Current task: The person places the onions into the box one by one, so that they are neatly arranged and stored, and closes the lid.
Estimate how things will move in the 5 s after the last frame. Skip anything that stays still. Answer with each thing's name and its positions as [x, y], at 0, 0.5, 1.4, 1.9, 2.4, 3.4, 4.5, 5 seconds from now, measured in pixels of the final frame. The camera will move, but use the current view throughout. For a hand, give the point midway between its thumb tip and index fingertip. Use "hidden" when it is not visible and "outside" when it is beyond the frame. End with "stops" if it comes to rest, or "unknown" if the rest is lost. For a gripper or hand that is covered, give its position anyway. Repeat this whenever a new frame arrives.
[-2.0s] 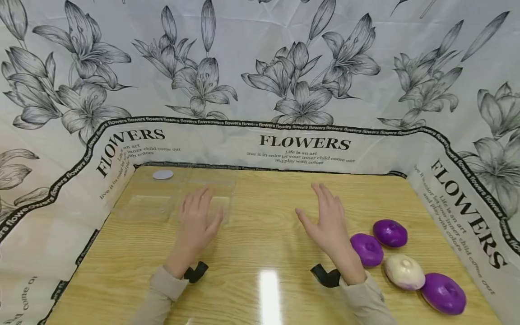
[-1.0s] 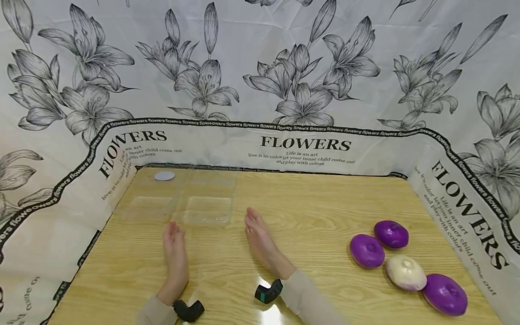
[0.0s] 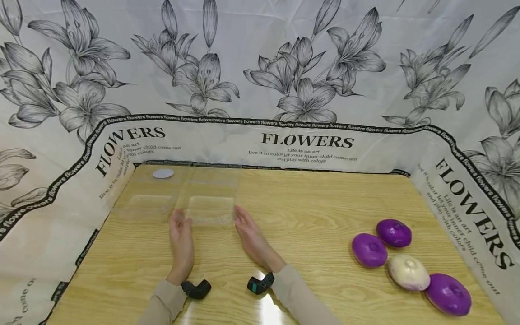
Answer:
plain clear plastic clamshell box: [210, 204] [224, 205] [254, 207] [260, 209] stops
purple onion: [370, 250] [370, 250] [370, 250] [370, 250] [370, 250] [370, 250] [366, 253] [358, 252]
left hand: [193, 213] [209, 217] [241, 217] stops
right hand: [245, 213] [258, 217] [292, 215] [297, 214] [299, 215] [306, 215] [372, 240] [359, 246]

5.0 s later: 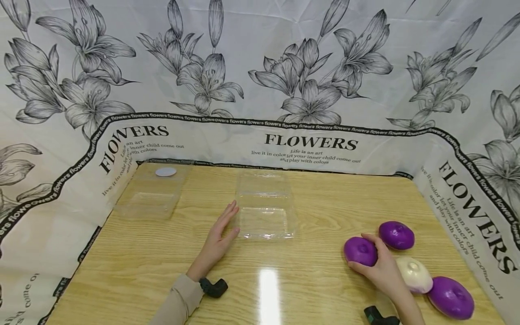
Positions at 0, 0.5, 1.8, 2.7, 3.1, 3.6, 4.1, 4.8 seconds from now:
purple onion: [361, 253] [352, 235] [294, 193] [256, 209] [254, 213] stops
right hand: [363, 247] [354, 229] [299, 190] [263, 206] [260, 209] [261, 211] [264, 214] [289, 198]

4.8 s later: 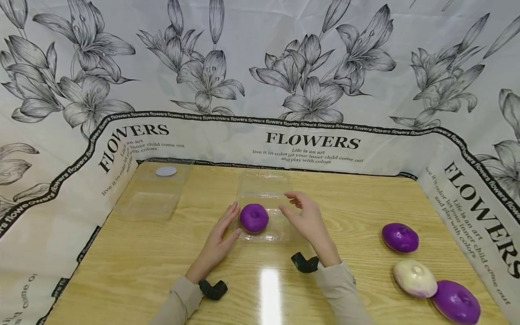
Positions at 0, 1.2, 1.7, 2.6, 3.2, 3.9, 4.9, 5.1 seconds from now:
dark purple onion: [400, 237] [400, 237] [397, 236] [386, 220] [362, 197] [318, 194] [281, 220] [280, 221]
right hand: [290, 200] [408, 221] [406, 232] [393, 215] [367, 192] [325, 191] [287, 215] [287, 217]

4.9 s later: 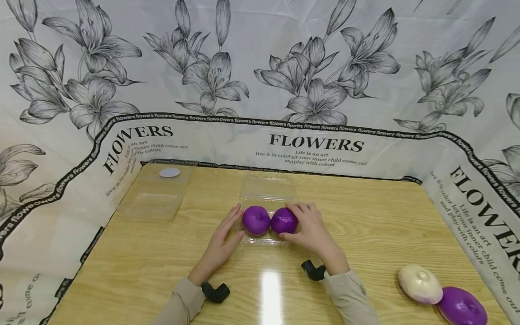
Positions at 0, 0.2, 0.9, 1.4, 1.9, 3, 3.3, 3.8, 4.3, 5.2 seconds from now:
right hand: [291, 218] [290, 220] [310, 199] [304, 204] [304, 203] [307, 207] [308, 209] [311, 220] [310, 233] [307, 240]

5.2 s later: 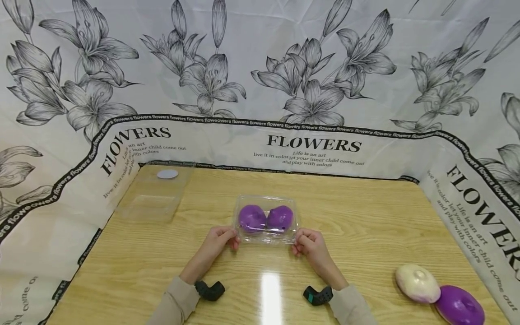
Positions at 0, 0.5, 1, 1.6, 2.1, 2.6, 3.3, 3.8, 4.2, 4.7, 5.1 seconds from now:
plain clear plastic clamshell box: [266, 219] [266, 219] [266, 220] [266, 219] [268, 212] [271, 193] [271, 177] stops
purple onion: [253, 219] [253, 219] [253, 219] [252, 219] [255, 211] [258, 193] [260, 177] stops
dark purple onion: [280, 218] [280, 218] [280, 218] [280, 219] [282, 210] [284, 192] [283, 175] stops
left hand: [247, 236] [246, 235] [245, 235] [246, 221] [250, 213] [253, 195] [249, 180] [244, 182] [227, 212] [135, 233] [114, 213]
right hand: [305, 241] [304, 241] [306, 241] [304, 222] [302, 215] [302, 196] [303, 185] [309, 189] [300, 199] [253, 210] [214, 211]

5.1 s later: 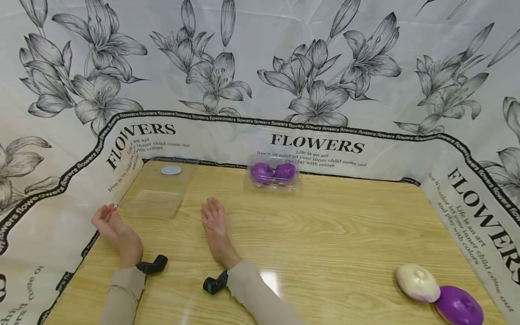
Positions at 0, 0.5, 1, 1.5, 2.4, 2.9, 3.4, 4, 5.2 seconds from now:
clear plastic clamshell box with white oval label: [158, 191] [159, 192] [161, 204] [185, 224] [263, 248] [273, 242] stops
cream-white onion: [418, 283] [418, 283] [418, 283] [418, 283] [418, 283] [418, 283] [418, 283] [418, 283] [392, 265]
left hand: [119, 207] [131, 199] [133, 211] [161, 234] [240, 262] [253, 256] [251, 239] [257, 252] [256, 254]
right hand: [218, 208] [190, 213] [193, 224] [227, 240] [314, 270] [326, 262] [372, 244] [422, 270] [392, 259]

